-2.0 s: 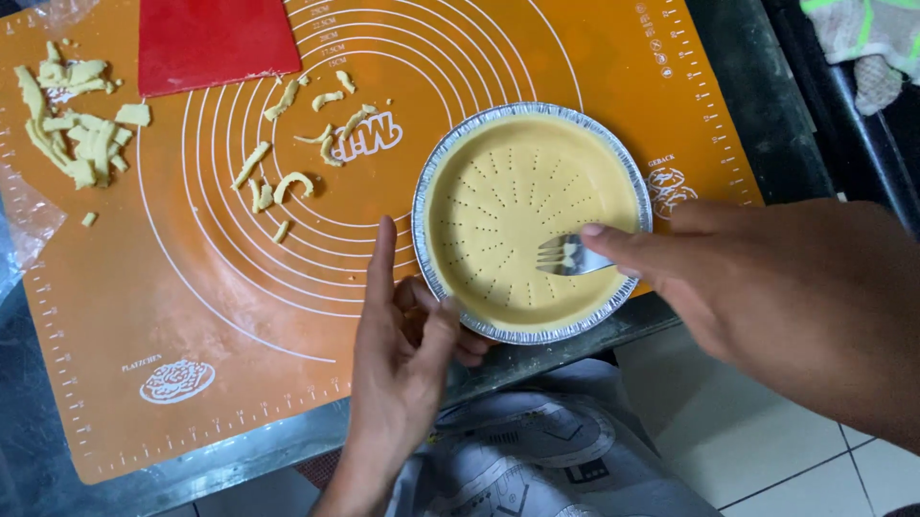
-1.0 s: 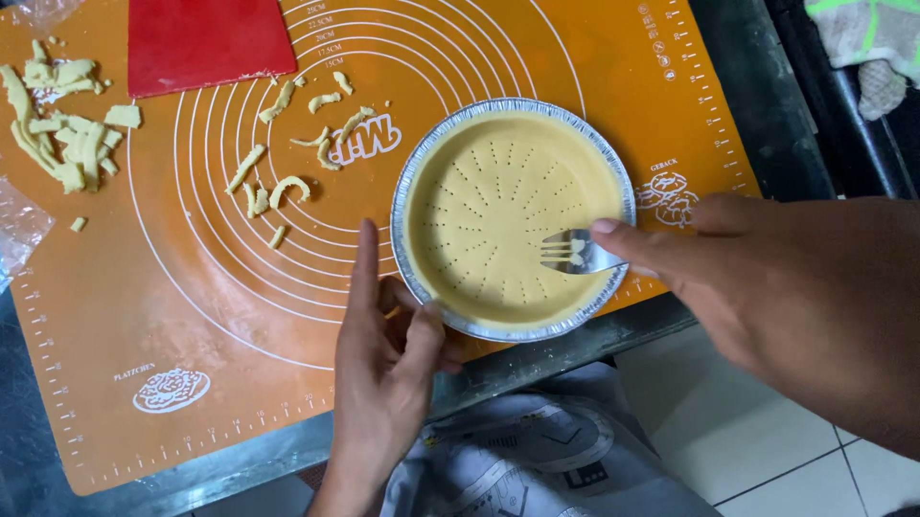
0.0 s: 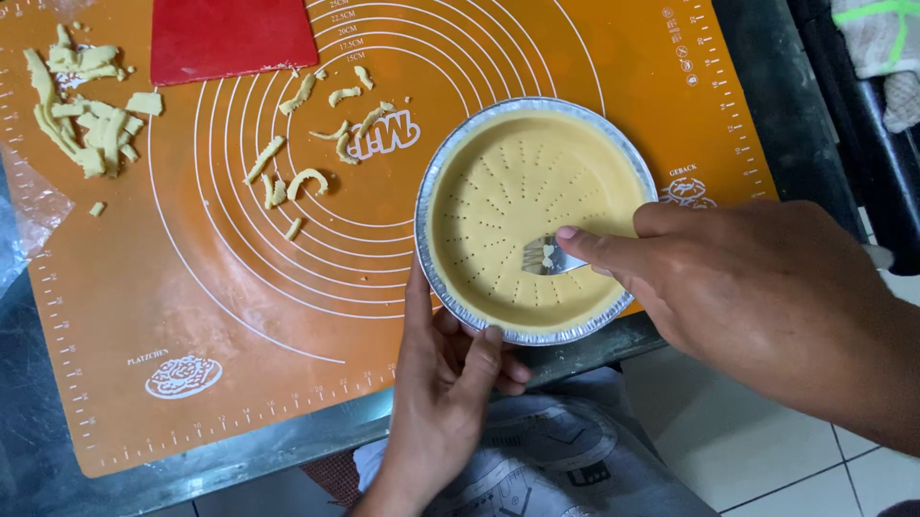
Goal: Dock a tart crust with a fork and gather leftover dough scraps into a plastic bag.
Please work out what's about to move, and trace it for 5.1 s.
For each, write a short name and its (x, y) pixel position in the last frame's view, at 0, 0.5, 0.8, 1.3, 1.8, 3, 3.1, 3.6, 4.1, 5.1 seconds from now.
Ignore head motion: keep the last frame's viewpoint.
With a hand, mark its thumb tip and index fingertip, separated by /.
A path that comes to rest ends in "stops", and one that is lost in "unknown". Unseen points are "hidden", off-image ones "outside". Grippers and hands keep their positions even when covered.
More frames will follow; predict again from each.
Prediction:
metal fork: (558, 256) (559, 257) (556, 259) (587, 234) (556, 241) (576, 239) (572, 237) (569, 239) (656, 1) outside
foil pan with tart crust: (536, 221) (526, 219) (535, 219) (540, 241) (542, 243) (540, 244) (539, 242) (539, 242) (540, 238) (540, 226)
left hand: (490, 328)/(425, 248) (486, 326)/(432, 253) (483, 329)/(425, 250) (482, 339)/(424, 258) (490, 346)/(430, 271) (486, 345)/(423, 264) (487, 345)/(426, 262) (486, 345)/(426, 265) (486, 340)/(414, 252) (427, 298)/(442, 316)
right hand: (640, 289)/(577, 233) (624, 293)/(572, 238) (651, 289)/(584, 240) (684, 268)/(620, 209) (638, 269)/(577, 217) (672, 271)/(614, 220) (652, 275)/(589, 213) (663, 268)/(590, 212) (713, 27)/outside (670, 209)/(646, 240)

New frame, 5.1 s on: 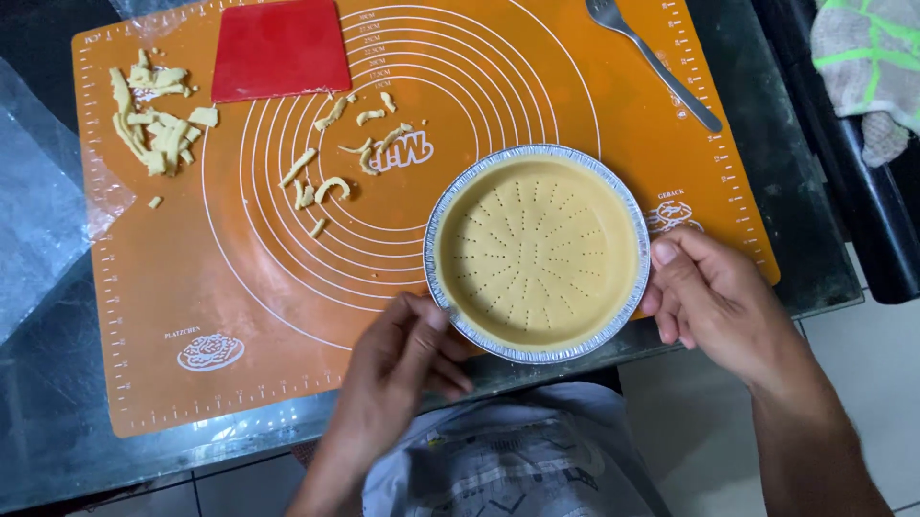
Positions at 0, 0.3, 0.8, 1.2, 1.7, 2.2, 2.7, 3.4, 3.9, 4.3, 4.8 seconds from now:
foil pan with tart crust: (536, 254) (542, 242) (541, 246) (534, 250) (576, 219) outside outside hidden hidden hidden hidden
red dough scraper: (280, 50) (280, 50) (280, 50) (280, 50) (280, 50) (280, 50) (280, 50) (280, 50) (202, 7) outside outside
pile of dough scraps: (158, 124) (158, 124) (158, 124) (158, 124) (158, 124) (158, 124) (158, 124) (158, 124) (158, 124) (158, 124) (38, 80)
left hand: (432, 312)/(445, 331) (433, 283)/(443, 312) (424, 243)/(437, 273) (418, 253)/(424, 267) (435, 246)/(451, 265) (580, 245)/(586, 233) (576, 251)/(578, 240) (394, 301)/(407, 288) (92, 351)/(96, 336) (94, 330)/(69, 316) (97, 331)/(81, 320)
right hand: (659, 246)/(639, 274) (645, 196)/(637, 219) (623, 170)/(616, 194) (634, 193)/(617, 210) (741, 198)/(635, 162) outside outside outside (240, 58)/outside outside outside

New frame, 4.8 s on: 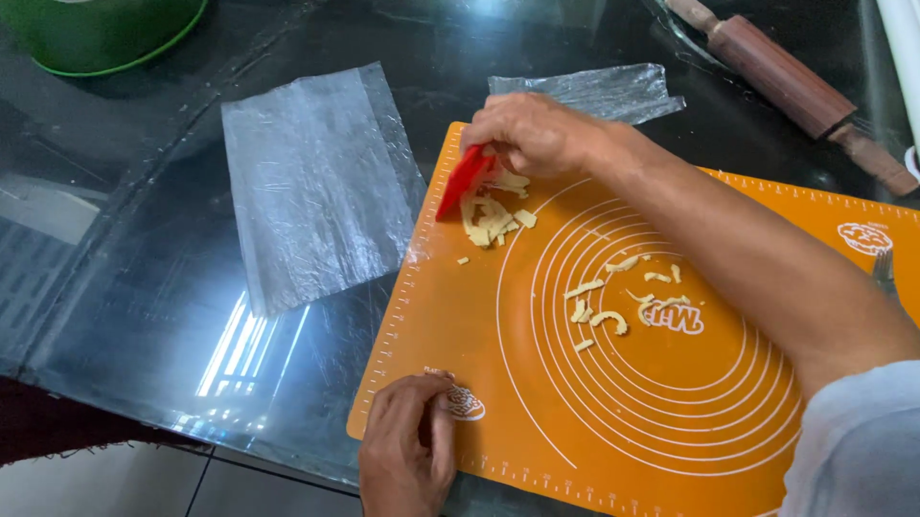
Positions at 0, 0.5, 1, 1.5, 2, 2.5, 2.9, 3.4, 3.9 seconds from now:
red dough scraper: (463, 178) (668, 323) (490, 212) (695, 361) (748, 248) outside (878, 322) (761, 371) (800, 319)
pile of dough scraps: (493, 208) (654, 356) (669, 336) (669, 336) (669, 336) (669, 336) (669, 336) (669, 336) (705, 327)
left hand: (440, 396)/(442, 385) (434, 398)/(437, 385) (423, 397)/(426, 385) (433, 401)/(435, 390) (533, 387)/(534, 372) (662, 328)/(652, 286) (658, 302)/(671, 280) (631, 278)/(646, 260) (703, 344)/(712, 293)
right hand: (499, 153)/(470, 155) (739, 305)/(681, 296) (537, 192)/(504, 190) (756, 364)/(691, 351) (801, 254)/(775, 245) outside outside (794, 370)/(795, 361) (825, 335)/(835, 324)

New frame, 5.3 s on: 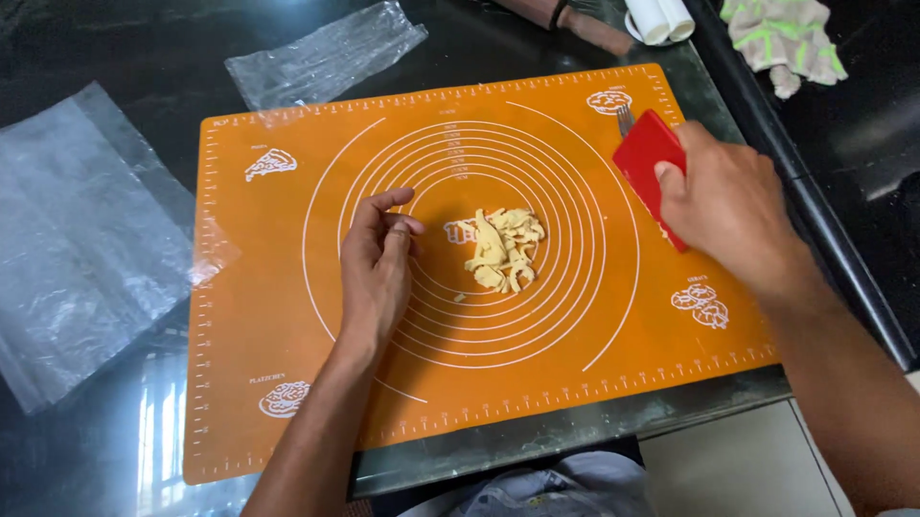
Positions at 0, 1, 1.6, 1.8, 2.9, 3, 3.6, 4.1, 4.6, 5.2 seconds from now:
metal fork: (625, 121) (625, 121) (645, 160) (642, 154) (545, 189) (541, 203) (545, 250) (564, 257) (606, 271) (700, 153)
red dough scraper: (651, 169) (583, 174) (454, 203) (441, 194) (445, 195) (446, 196) (402, 169) (518, 233) (473, 211) (499, 247)
left hand: (401, 223)/(409, 195) (407, 220)/(400, 186) (426, 229)/(417, 217) (424, 226)/(415, 207) (420, 220)/(423, 199) (420, 220)/(423, 199) (387, 206)/(387, 194) (483, 267)/(478, 237) (446, 250)/(436, 225) (456, 269)/(473, 255)
right hand: (651, 169)/(669, 153) (595, 187)/(610, 169) (660, 182)/(672, 178) (662, 175)/(670, 173) (620, 225)/(577, 187) (615, 237)/(572, 200) (610, 279)/(573, 245) (600, 283)/(580, 252) (662, 292)/(633, 262) (735, 179)/(719, 162)

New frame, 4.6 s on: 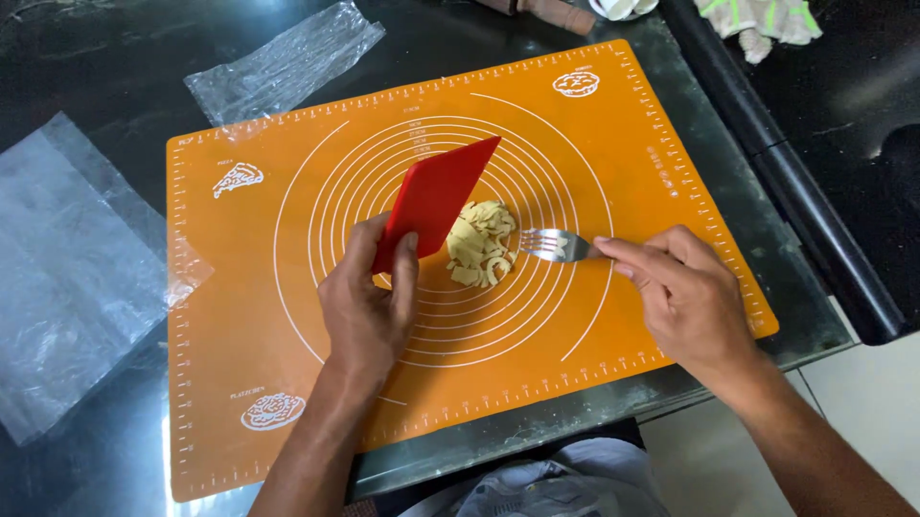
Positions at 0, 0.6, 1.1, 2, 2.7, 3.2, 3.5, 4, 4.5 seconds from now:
metal fork: (575, 248) (674, 120) (680, 142) stops
red dough scraper: (436, 198) (466, 232) (464, 219) (503, 260) (542, 165) (545, 243) (599, 113) (517, 192) (536, 237)
pile of dough scraps: (482, 244) (482, 244) (482, 244) (487, 226) (471, 241) stops
left hand: (411, 241)/(398, 216) (425, 259)/(437, 243) (439, 261)/(441, 232) (431, 254)/(458, 189) (427, 271)/(419, 191) (439, 242)/(450, 185) (521, 220)/(515, 166) (439, 232)/(431, 181) (429, 254)/(428, 204)
right hand: (637, 266)/(604, 237) (714, 143)/(696, 127) (523, 234)/(500, 214) (543, 258)/(538, 244) (572, 176)/(568, 149) (575, 227)/(563, 199) (635, 109)/(638, 85) (557, 198)/(557, 173) (575, 219)/(558, 209)

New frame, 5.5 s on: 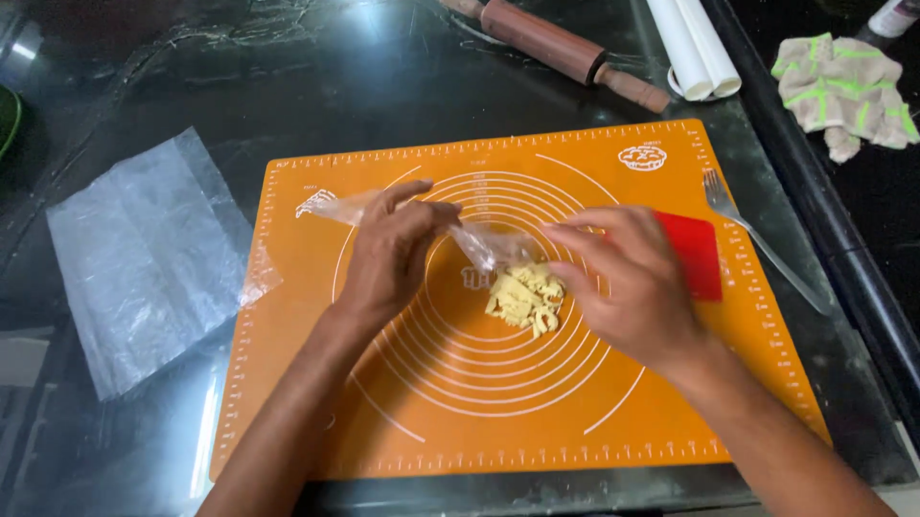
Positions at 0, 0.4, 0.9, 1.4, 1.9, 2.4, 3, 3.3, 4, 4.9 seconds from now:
narrow clear plastic bag: (431, 227) (437, 204) (441, 188) (436, 218) (439, 248) (479, 280) (479, 280) (465, 271) (442, 256) (451, 267)
left hand: (445, 224)/(452, 219) (467, 277)/(434, 248) (460, 271)/(450, 244) (439, 264)/(436, 256) (428, 261)/(428, 247) (441, 249)/(461, 254) (443, 254)/(457, 262) (437, 251)/(448, 265) (426, 254)/(424, 249) (436, 260)/(436, 258)
right hand: (554, 269)/(549, 228) (476, 235)/(506, 236) (465, 273)/(451, 265) (451, 280)/(457, 279) (480, 260)/(480, 272) (489, 276)/(483, 256) (506, 244)/(506, 227) (487, 270)/(479, 265) (543, 276)/(538, 258) (564, 329)/(530, 279)

